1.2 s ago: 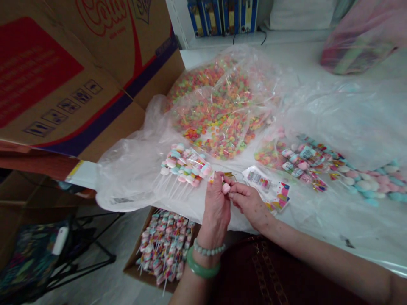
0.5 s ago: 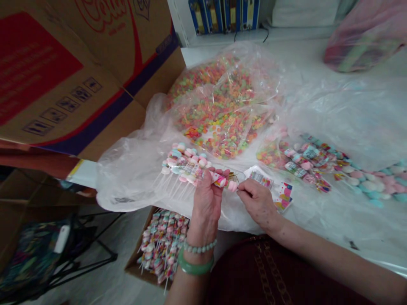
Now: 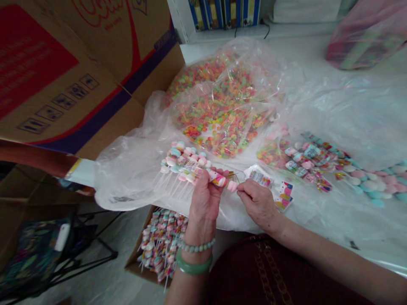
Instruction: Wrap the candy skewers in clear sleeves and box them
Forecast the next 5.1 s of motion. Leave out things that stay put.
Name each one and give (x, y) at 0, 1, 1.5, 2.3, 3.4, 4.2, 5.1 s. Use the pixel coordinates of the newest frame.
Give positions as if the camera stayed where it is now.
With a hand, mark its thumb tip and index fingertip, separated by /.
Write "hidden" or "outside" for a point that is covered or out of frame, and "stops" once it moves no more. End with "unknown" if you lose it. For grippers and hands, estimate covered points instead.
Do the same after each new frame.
marshmallow skewer in printed sleeve: (218, 180) (220, 179) (215, 195) (230, 241) (219, 242) (223, 225) (220, 229)
left hand: (208, 168)/(213, 170) (209, 169)/(214, 171) (206, 174)/(209, 180) (210, 223)/(227, 216) (201, 223)/(212, 223) (200, 209)/(208, 204) (209, 217)/(209, 211)
right hand: (239, 190)/(237, 194) (236, 191)/(234, 196) (232, 209)/(232, 210) (253, 253)/(249, 259) (243, 262)/(245, 266) (245, 245)/(243, 243) (243, 243)/(243, 245)

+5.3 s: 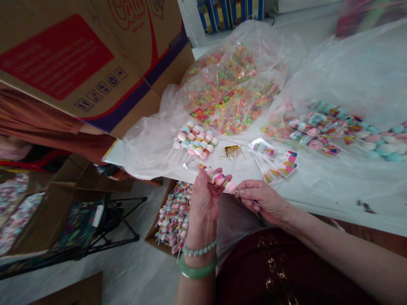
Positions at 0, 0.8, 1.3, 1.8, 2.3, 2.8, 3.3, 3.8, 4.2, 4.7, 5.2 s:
marshmallow skewer in printed sleeve: (218, 179) (222, 175) (222, 178) (222, 182) (224, 180) (220, 182) (219, 181) (225, 176) (214, 181) (221, 168) (223, 175)
left hand: (204, 167)/(210, 170) (223, 181)/(222, 182) (211, 179)/(218, 180) (212, 171)/(221, 171) (213, 171)/(221, 167) (210, 169)/(217, 170) (210, 169)/(216, 173) (212, 169)/(221, 170) (201, 169)/(205, 172) (235, 180)/(229, 183) (240, 190)/(241, 194)
right hand: (238, 192)/(238, 197) (239, 190)/(239, 194) (239, 190)/(236, 193) (238, 193)/(239, 198) (239, 190)/(238, 195) (238, 195)/(227, 192) (238, 191)/(238, 195) (239, 187)/(239, 188) (241, 194)/(240, 198) (242, 186)/(243, 190) (245, 188)/(243, 191)

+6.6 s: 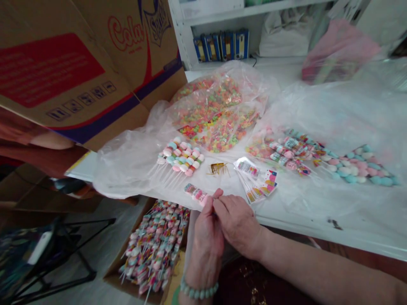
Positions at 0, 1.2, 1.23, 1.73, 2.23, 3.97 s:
marshmallow skewer in printed sleeve: (200, 197) (197, 190) (197, 190) (210, 180) (223, 180) (226, 172)
gold twist tie: hidden hidden hidden (226, 178) (219, 198) (228, 184)
left hand: (214, 196)/(221, 193) (194, 202)/(198, 211) (194, 201)/(197, 211) (209, 192)/(211, 200) (220, 193)/(221, 206) unknown
right hand: (220, 212)/(215, 209) (228, 169)/(227, 166) (229, 169)/(228, 166) (228, 178)/(223, 180) (223, 198)/(220, 204) (232, 177)/(232, 183)

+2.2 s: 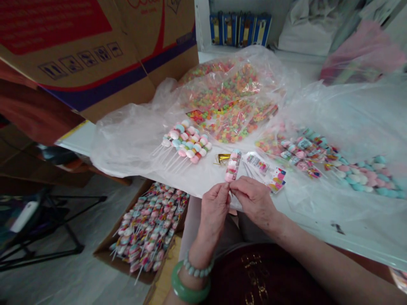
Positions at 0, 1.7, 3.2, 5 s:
marshmallow skewer in printed sleeve: (232, 170) (238, 162) (299, 147) hidden
gold twist tie: (229, 188) (242, 175) hidden hidden
clear printed sleeve: hidden hidden (266, 167) (190, 187)
right hand: (234, 189)/(229, 195) (248, 168)/(245, 174) (280, 163)/(276, 162) unknown

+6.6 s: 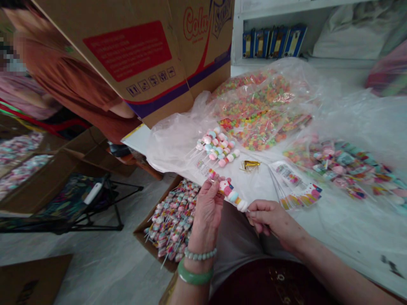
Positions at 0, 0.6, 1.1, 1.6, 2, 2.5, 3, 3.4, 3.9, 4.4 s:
pastel marshmallow and gummy skewer: (230, 194) (234, 194) (235, 197) (225, 189) (226, 189) (225, 191) (223, 194) stops
clear printed sleeve: (219, 184) (220, 185) (228, 190) (222, 187) (223, 187) (222, 190) (220, 193) (219, 191) (216, 192) (214, 188)
left hand: (221, 181)/(219, 177) (229, 183)/(230, 186) (232, 186)/(232, 183) (228, 185)/(228, 184) (216, 180)/(222, 178) (213, 183)/(218, 183) (211, 185)/(216, 187) (218, 186)/(221, 187) (209, 183)/(213, 182) (209, 181)/(215, 180)
right hand: (249, 214)/(251, 222) (252, 211)/(254, 221) (252, 211)/(254, 218) (252, 207)/(253, 215) (251, 205)/(253, 212) (255, 204)/(254, 211) (256, 206)/(256, 213) (252, 206)/(251, 213) (246, 213)/(246, 220) (246, 214)/(248, 223)

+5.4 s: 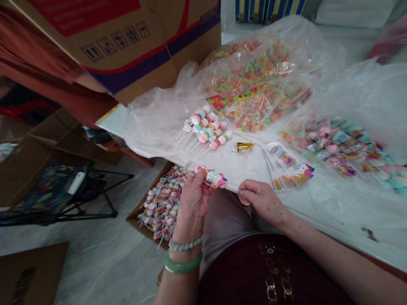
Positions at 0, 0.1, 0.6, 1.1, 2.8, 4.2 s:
pastel marshmallow and gummy skewer: (211, 178) (211, 178) (217, 175) (209, 180) (224, 170) (214, 159)
clear printed sleeve: (208, 176) (208, 176) (215, 174) (208, 179) (222, 169) (214, 157)
left hand: (206, 168)/(206, 169) (209, 168)/(208, 168) (222, 171)/(221, 169) (196, 169)/(197, 169) (240, 178)/(242, 175) (216, 173)/(220, 178)

